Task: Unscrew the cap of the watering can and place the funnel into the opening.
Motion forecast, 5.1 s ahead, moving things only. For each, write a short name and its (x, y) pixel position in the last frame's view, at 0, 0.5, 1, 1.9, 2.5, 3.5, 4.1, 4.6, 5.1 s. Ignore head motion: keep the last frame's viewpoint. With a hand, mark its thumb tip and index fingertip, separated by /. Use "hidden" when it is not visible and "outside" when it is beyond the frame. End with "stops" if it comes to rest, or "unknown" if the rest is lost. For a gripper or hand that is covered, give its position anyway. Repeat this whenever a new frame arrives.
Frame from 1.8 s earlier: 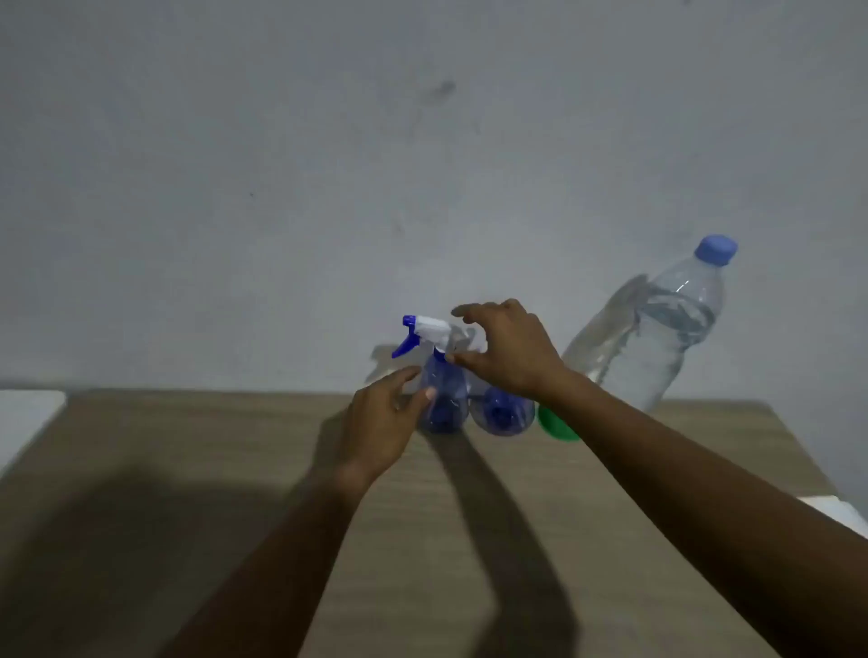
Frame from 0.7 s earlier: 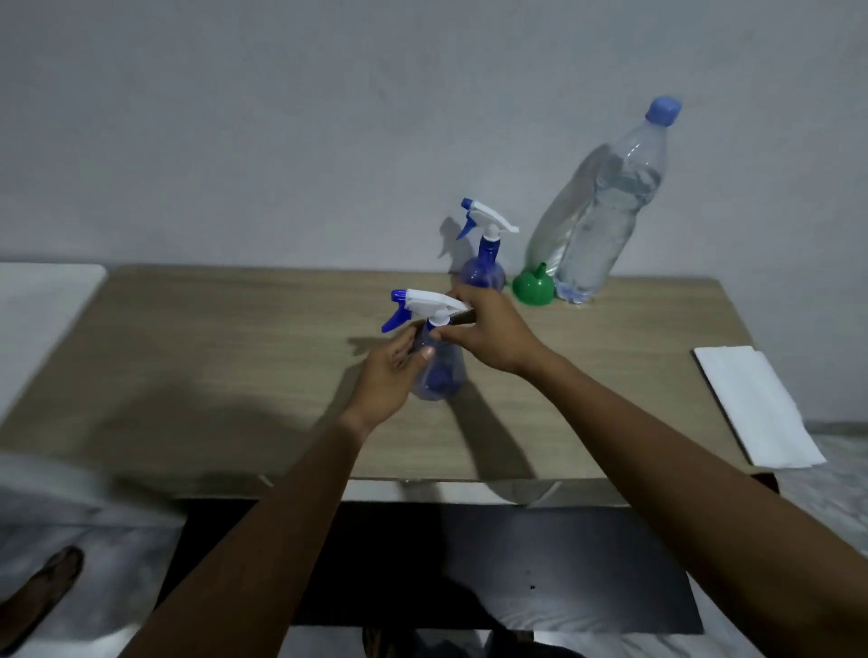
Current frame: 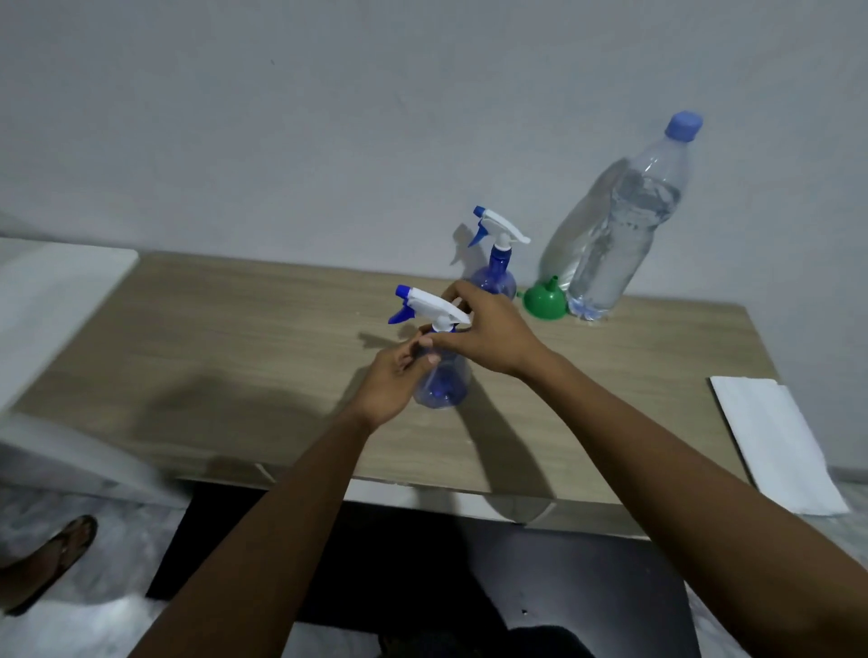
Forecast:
translucent blue spray bottle body: (443, 379) (438, 377) (440, 377) (439, 378) (441, 375) (444, 377) (461, 391) (477, 381) (475, 381)
white and blue spray head: (433, 308) (434, 308) (435, 304) (434, 304) (446, 278) (468, 338) stops
green funnel: (545, 300) (545, 300) (545, 300) (545, 300) (545, 300) (545, 300) (545, 300) (542, 299) (529, 324)
left hand: (432, 359)/(436, 337) (433, 357)/(437, 326) (436, 356)/(440, 325) (432, 360)/(434, 328) (436, 355)/(441, 325) (443, 369)/(444, 334) (473, 385)/(481, 353) (474, 376)/(484, 347) (473, 376)/(483, 348)
right hand: (426, 340)/(443, 316) (444, 339)/(437, 326) (446, 338)/(439, 327) (434, 341)/(440, 324) (447, 324)/(449, 317) (470, 358)/(479, 347) (501, 332)/(516, 323) (542, 292)/(558, 277) (537, 314)/(544, 305)

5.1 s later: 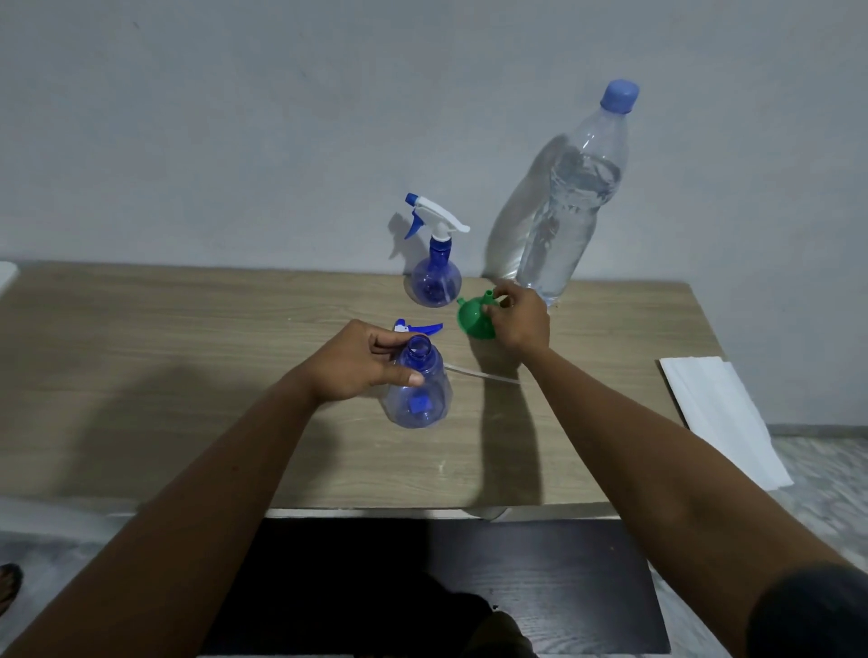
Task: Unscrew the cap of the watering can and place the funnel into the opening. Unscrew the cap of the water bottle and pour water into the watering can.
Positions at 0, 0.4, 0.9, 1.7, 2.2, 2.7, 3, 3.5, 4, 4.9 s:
translucent blue spray bottle body: (418, 388) (416, 388) (399, 388) (402, 388) (402, 389) (400, 393) (401, 391) (412, 396) stops
green funnel: (477, 316) (472, 319) (431, 317) (388, 306) (391, 315) (390, 333) (398, 330) stops
large clear water bottle: (572, 206) (572, 206) (572, 206) (572, 206) (572, 206) (572, 206) (572, 206) (572, 206) (572, 206) (615, 289)
light blue bottle cap: (620, 96) (620, 96) (620, 96) (620, 96) (620, 96) (620, 96) (620, 96) (620, 96) (620, 96) (691, 149)
left hand: (414, 384)/(424, 351) (419, 383)/(430, 346) (401, 382)/(411, 346) (403, 380)/(410, 350) (401, 381)/(407, 357) (408, 382)/(407, 356) (407, 380)/(408, 352) (411, 397)/(366, 356) (572, 310)/(552, 300) (668, 233)/(646, 177)
right hand: (484, 307)/(491, 296) (492, 318)/(503, 319) (450, 350)/(455, 332) (409, 349)/(405, 329) (410, 354)/(400, 338) (406, 366)/(399, 342) (411, 365)/(406, 345) (458, 367)/(456, 343) (584, 219)/(590, 210) (668, 163)/(673, 164)

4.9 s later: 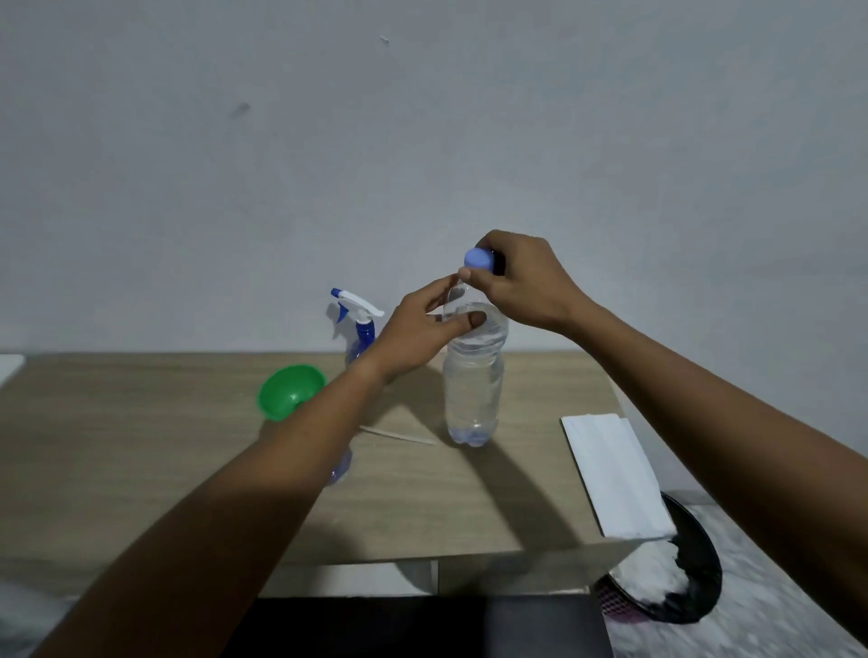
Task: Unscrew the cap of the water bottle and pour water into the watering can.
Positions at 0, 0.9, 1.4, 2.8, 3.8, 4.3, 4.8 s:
large clear water bottle: (475, 358) (440, 405) (439, 407) (438, 404) stops
light blue bottle cap: (479, 259) (438, 313) (438, 314) (439, 312) (438, 312) (449, 297) (489, 389)
left hand: (479, 315)/(470, 276) (443, 372)/(435, 320) (445, 374)/(434, 325) (441, 374)/(432, 323) (440, 373)/(428, 321) (441, 372)/(431, 319) (434, 374)/(419, 322)
right hand: (465, 269)/(476, 268) (422, 325)/(433, 313) (423, 332)/(435, 307) (424, 326)/(437, 315) (429, 324)/(425, 310) (445, 306)/(438, 295) (481, 399)/(486, 384)

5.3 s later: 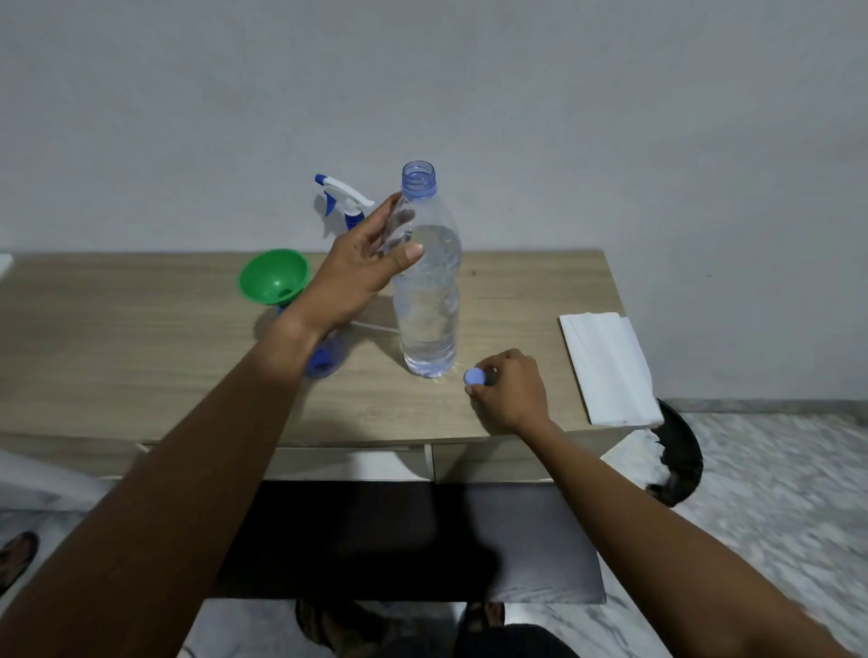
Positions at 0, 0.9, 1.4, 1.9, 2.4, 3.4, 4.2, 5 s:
translucent blue spray bottle body: (324, 353) (324, 353) (294, 346) (301, 351) stops
large clear water bottle: (426, 281) (420, 285) (394, 291) (392, 305) (395, 317) (424, 344) (432, 342) (431, 336)
left hand: (417, 254)/(403, 199) (323, 357)/(305, 380) (312, 336)/(300, 307) (316, 343)/(308, 317) stops
right hand: (466, 389)/(476, 375) (392, 296)/(438, 232) (352, 302)/(419, 237) (363, 307)/(401, 251) (360, 314)/(367, 247) (375, 335)/(369, 285) (382, 334)/(370, 285) (382, 336)/(356, 291)

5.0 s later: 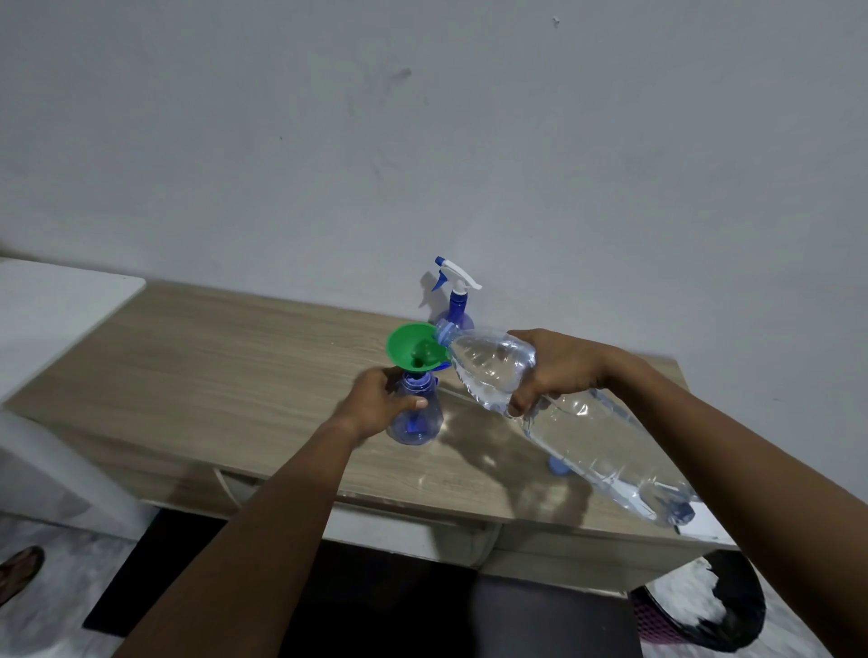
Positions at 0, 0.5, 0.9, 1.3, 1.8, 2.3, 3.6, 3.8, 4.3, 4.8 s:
large clear water bottle: (560, 419) (563, 422) (564, 421) (566, 421) (567, 421) (566, 420) (565, 419) (562, 416) (521, 363) (531, 364)
right hand: (514, 411)/(491, 367) (514, 417)/(490, 373) (514, 415)/(490, 372) (513, 415)/(489, 373) (515, 415)/(492, 374) (514, 414)/(489, 372) (514, 412)/(489, 370) (514, 409)/(490, 366) (497, 358)/(531, 308) (497, 362)/(569, 310)

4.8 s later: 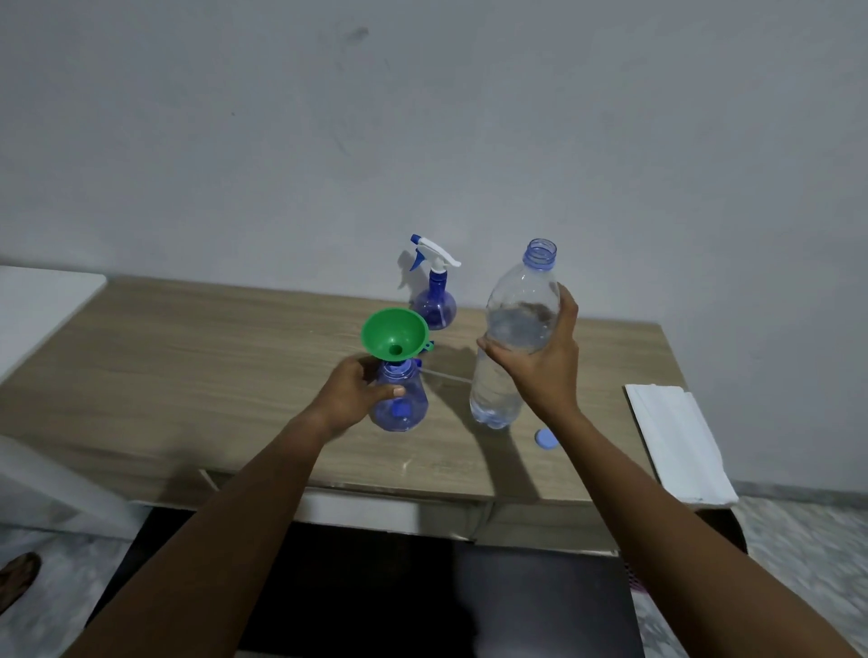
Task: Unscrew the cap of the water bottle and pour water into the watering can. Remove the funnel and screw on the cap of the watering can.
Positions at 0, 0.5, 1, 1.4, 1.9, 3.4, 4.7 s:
translucent blue spray bottle body: (399, 397) (386, 419) (359, 397) (344, 383) stops
white and blue spray head: (424, 351) (424, 351) (424, 351) (424, 351) (424, 351) (390, 190) (366, 321)
green funnel: (396, 335) (385, 354) (409, 306) (406, 386) (405, 401) (396, 404) (396, 404)
left hand: (402, 393)/(404, 366) (381, 415)/(388, 388) (356, 404)/(359, 362) (346, 390)/(347, 347) (345, 390)/(345, 347) (346, 387)/(350, 350) (347, 381)/(350, 344)
right hand: (479, 343)/(550, 285) (376, 398)/(415, 323) (387, 341)/(422, 296) (388, 413)/(409, 369) (393, 407)/(417, 379) (344, 234)/(345, 218) (343, 343)/(342, 326)

